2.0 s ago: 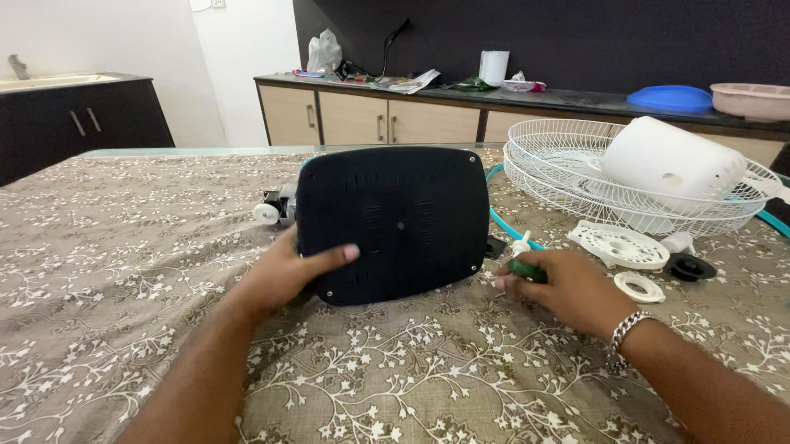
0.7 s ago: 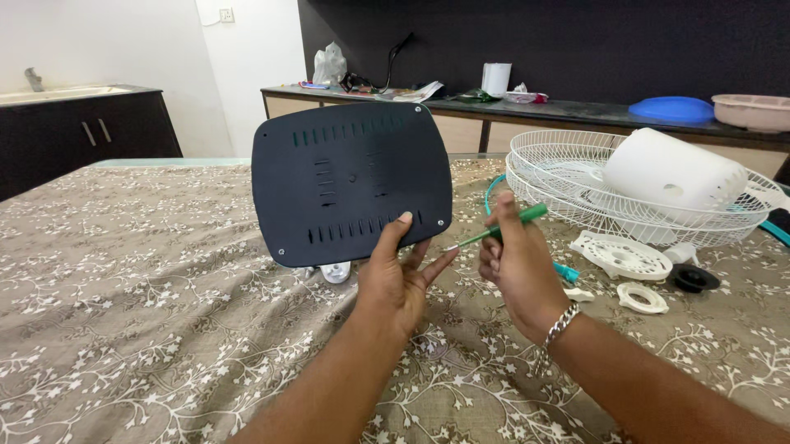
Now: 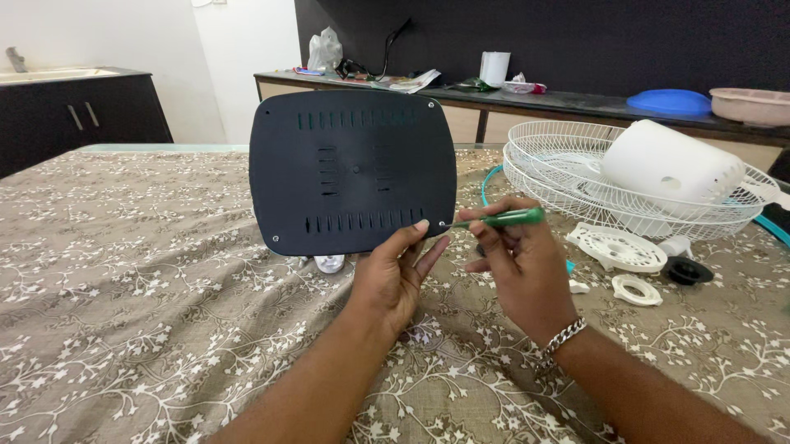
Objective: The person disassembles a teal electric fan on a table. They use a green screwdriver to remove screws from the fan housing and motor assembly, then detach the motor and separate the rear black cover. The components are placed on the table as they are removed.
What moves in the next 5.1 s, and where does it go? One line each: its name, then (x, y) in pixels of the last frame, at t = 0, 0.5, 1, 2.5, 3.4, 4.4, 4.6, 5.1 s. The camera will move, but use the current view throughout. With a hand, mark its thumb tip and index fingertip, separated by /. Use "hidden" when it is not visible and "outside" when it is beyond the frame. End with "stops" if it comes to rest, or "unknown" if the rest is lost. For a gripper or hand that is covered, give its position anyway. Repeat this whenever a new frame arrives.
green screwdriver: (496, 220) (492, 224) (491, 225) (479, 221) (481, 223) (484, 221) (482, 225) (477, 223)
left hand: (424, 228)/(414, 213) (428, 231)/(412, 211) (427, 231)/(407, 210) (422, 224)/(409, 210) (415, 220)/(402, 207) (409, 214)/(404, 207) (410, 214)/(402, 209) (404, 212)/(401, 204)
right hand: (478, 228)/(486, 211) (474, 236)/(484, 218) (474, 236)/(484, 218) (479, 232)/(485, 178) (478, 233)/(479, 184) (485, 231)/(488, 192) (477, 237)/(479, 196) (478, 238)/(479, 191)

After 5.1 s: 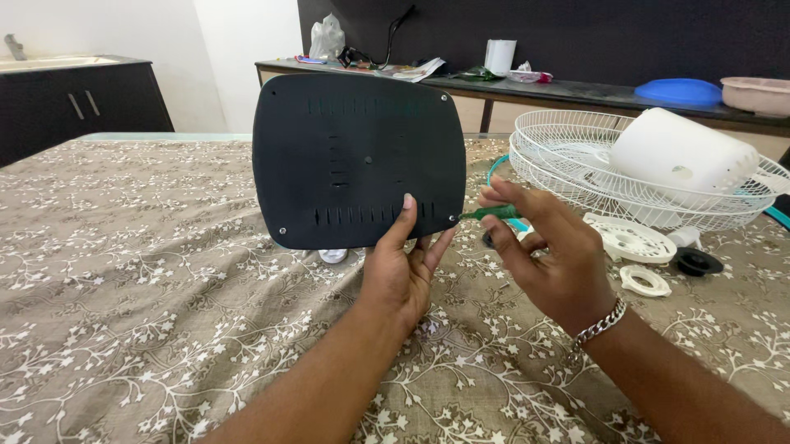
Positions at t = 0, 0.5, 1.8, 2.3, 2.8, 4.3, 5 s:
right hand: (488, 229)/(490, 180) (485, 230)/(488, 180) (494, 233)/(491, 190) (492, 229)/(490, 193) (494, 224)/(496, 197) (494, 227)/(491, 183) (485, 236)/(487, 189)

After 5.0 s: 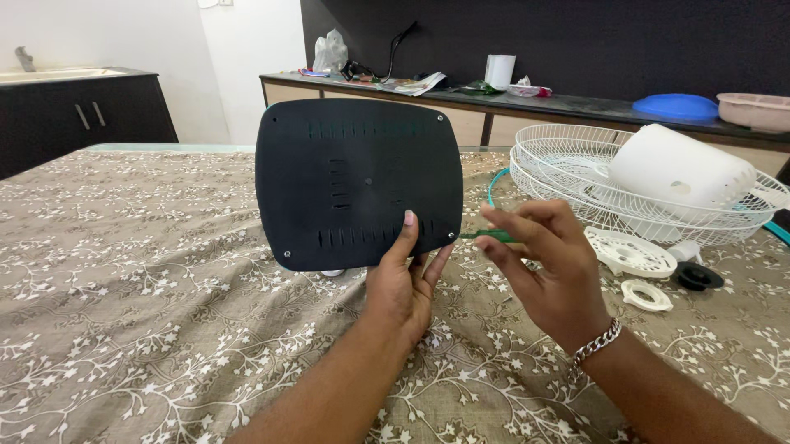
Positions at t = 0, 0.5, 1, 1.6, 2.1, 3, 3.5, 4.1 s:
fan body with black base cover: (363, 184) (364, 184) (365, 184) (367, 182) (363, 183) (371, 184) (368, 185) (380, 182)
green screwdriver: (486, 236) (491, 229) (492, 226) (493, 230) (534, 209) (476, 232) (480, 237) (471, 241)
small silver screw: (286, 254) (288, 255) (289, 255) (292, 251) (289, 255) (296, 253) (293, 255) (301, 244)
left hand: (412, 217)/(413, 218) (413, 218)/(414, 219) (414, 219)/(415, 220) (417, 220)/(413, 221) (416, 220)/(414, 218) (422, 223)/(418, 221) (419, 223)/(414, 218) (426, 227)/(414, 221)
right hand: (483, 250)/(485, 205) (492, 239)/(494, 200) (499, 234)/(498, 198) (496, 242)/(499, 209) (513, 215)/(511, 220) (454, 247)/(470, 245) (455, 248)/(471, 249) (456, 246)/(474, 251)

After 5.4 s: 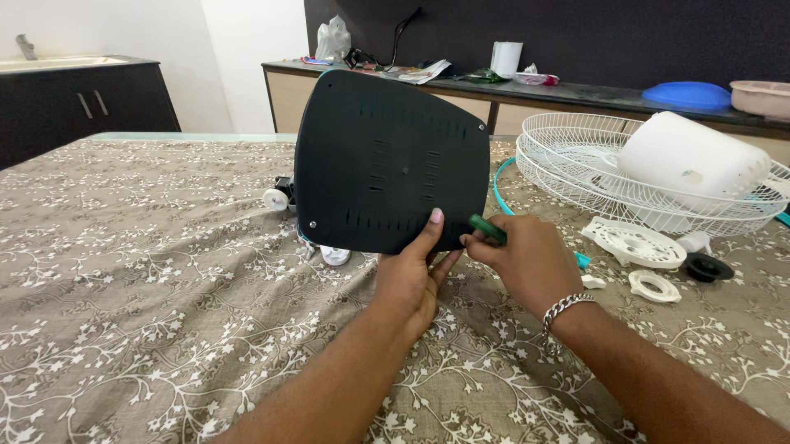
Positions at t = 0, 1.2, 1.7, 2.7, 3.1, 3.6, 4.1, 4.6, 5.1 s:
fan body with black base cover: (394, 166) (393, 166) (391, 165) (391, 167) (390, 166) (385, 171) (420, 155) (419, 169) (384, 143)
green screwdriver: (489, 229) (489, 226) (491, 227) (526, 251) (530, 259) (497, 215) (517, 210) (519, 176) (440, 212)
small silver screw: (312, 224) (311, 226) (309, 225) (310, 227) (308, 228) (306, 237) (342, 245) (378, 252) (385, 231)
left hand: (438, 218)/(421, 211) (440, 216)/(427, 211) (437, 216)/(422, 211) (438, 217)/(422, 212) (438, 216)/(420, 214) (440, 218)/(429, 214) (355, 178)/(381, 182) (361, 180)/(371, 190) (368, 192)/(368, 188)
right hand: (464, 244)/(489, 252) (468, 242)/(478, 243) (464, 242)/(483, 226) (513, 270)/(514, 268) (511, 275)/(517, 275) (476, 220)/(479, 235) (494, 201)/(499, 232) (515, 178)/(500, 182) (441, 202)/(438, 194)

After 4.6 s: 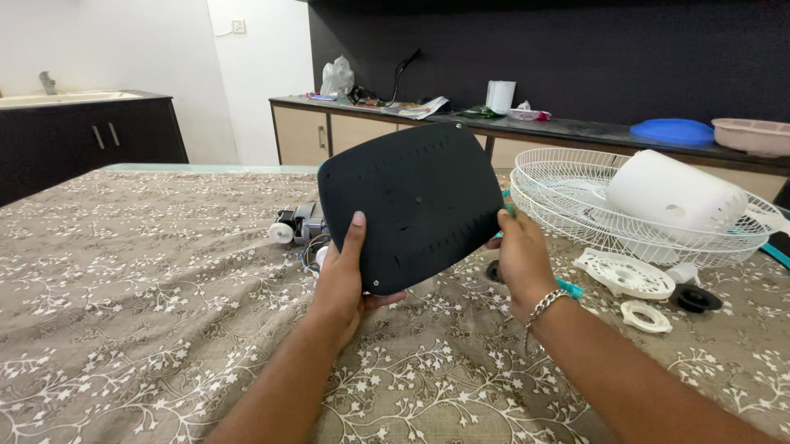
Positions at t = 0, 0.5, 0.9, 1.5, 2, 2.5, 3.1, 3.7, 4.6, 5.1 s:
fan body with black base cover: (413, 203) (380, 180) (398, 184) (375, 180) (399, 183) (405, 187) (409, 189) (409, 190) (413, 191) (416, 195)
green screwdriver: (509, 208) (433, 245) (430, 251) (439, 254) (423, 267) (423, 269) (429, 264) (431, 265) (436, 262) (421, 262)
small silver screw: (375, 282) (382, 262) (387, 268) (371, 259) (383, 264) (385, 267) (387, 267) stops
left hand: (359, 215)/(369, 223) (366, 226)/(366, 221) (378, 233)/(365, 221) (353, 223)/(345, 216) (366, 227)/(359, 214) (371, 227)/(365, 216) (374, 229)/(368, 219) (375, 229)/(369, 220) (378, 230)/(374, 221) (382, 232)/(374, 218)
right hand: (504, 211)/(491, 214) (434, 236)/(431, 228) (426, 255)/(433, 239) (432, 260)/(437, 243) (411, 271)/(423, 260) (409, 274)/(421, 260) (414, 269)/(427, 256) (414, 269)/(429, 256) (413, 268)/(434, 255) (408, 271)/(409, 230)

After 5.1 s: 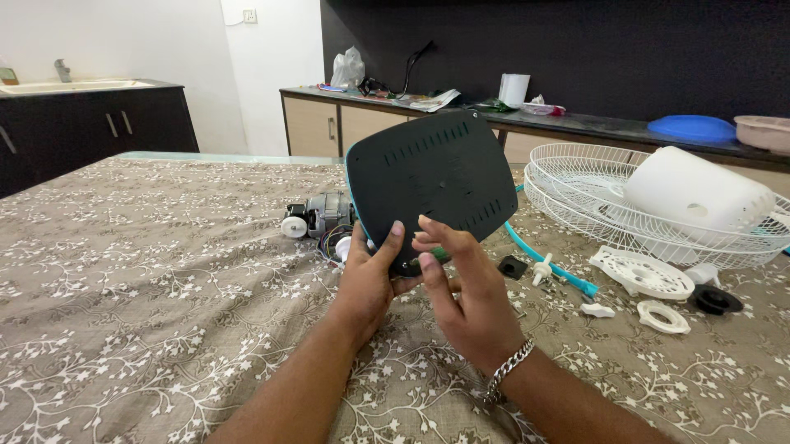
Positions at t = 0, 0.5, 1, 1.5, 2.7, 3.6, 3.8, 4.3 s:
fan body with black base cover: (431, 189) (428, 186) (416, 182) (424, 186) stops
green screwdriver: (436, 255) (430, 256) (420, 262) (422, 266) (428, 261) (426, 265) (424, 268) (426, 257)
right hand: (423, 265)/(425, 223) (421, 266)/(422, 228) (418, 276)/(410, 225) (422, 274)/(408, 229) (427, 270)/(417, 220) (420, 278)/(416, 242) (419, 281)/(411, 237) (426, 270)/(424, 216)

